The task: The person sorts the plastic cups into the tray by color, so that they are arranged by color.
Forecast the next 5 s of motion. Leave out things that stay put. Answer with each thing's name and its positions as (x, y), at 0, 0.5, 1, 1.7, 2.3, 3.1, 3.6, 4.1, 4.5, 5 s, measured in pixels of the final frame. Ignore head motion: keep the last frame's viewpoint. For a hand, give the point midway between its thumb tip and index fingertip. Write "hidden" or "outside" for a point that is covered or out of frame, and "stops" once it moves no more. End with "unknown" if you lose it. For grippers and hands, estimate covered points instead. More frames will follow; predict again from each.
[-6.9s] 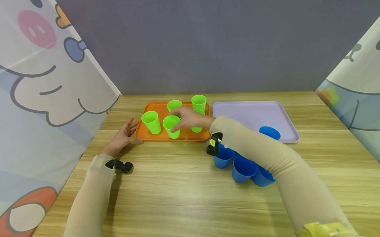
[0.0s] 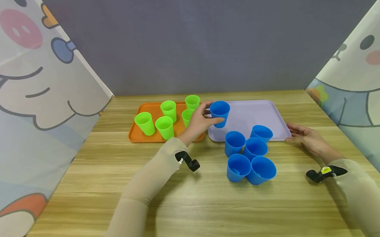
blue plastic cup: (220, 113) (221, 104) (220, 101) (218, 104) stops
left hand: (220, 109) (222, 99) (220, 96) (218, 100) (218, 99) (220, 92) (237, 109) (239, 132) (238, 140) (237, 141)

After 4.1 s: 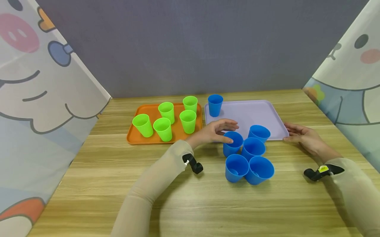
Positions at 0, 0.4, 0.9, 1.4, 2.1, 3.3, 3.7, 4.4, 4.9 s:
blue plastic cup: (233, 144) (233, 144) (232, 144) (232, 141) (233, 124) (235, 111) stops
left hand: (237, 132) (236, 140) (235, 141) (235, 139) (237, 120) (238, 105) (237, 104) (234, 105) (234, 112)

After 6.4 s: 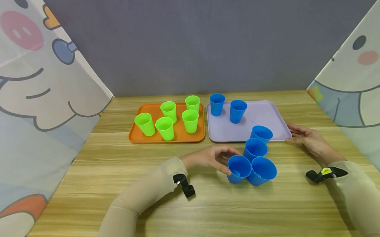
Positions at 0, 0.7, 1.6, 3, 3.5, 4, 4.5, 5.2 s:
blue plastic cup: (239, 169) (240, 169) (231, 149) (222, 118) stops

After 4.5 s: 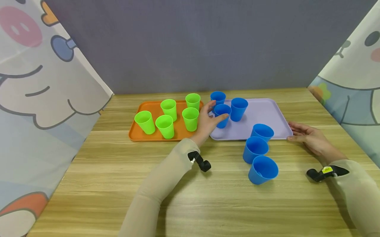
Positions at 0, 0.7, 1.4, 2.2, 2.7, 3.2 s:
blue plastic cup: (264, 170) (264, 170) (264, 170) (277, 180) (280, 182) (271, 180)
left hand: (222, 106) (236, 128) (257, 167) (279, 181) (283, 183) (275, 181)

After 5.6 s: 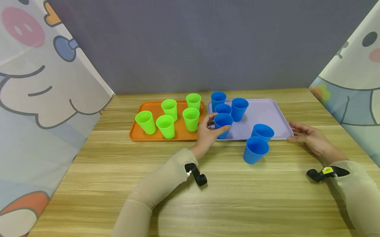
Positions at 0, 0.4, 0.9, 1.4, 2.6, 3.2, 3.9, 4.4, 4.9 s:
blue plastic cup: (256, 150) (256, 150) (256, 150) (256, 150) (256, 150) (257, 149) (255, 148) (250, 143) (242, 121)
left hand: (224, 120) (224, 121) (224, 121) (223, 118) (255, 139) (260, 148) (259, 146) (253, 140) (245, 116)

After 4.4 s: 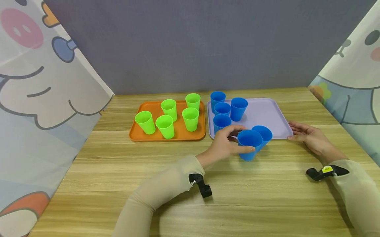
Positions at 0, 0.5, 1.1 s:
blue plastic cup: (249, 144) (241, 121) (245, 116)
left hand: (252, 140) (244, 116) (249, 113)

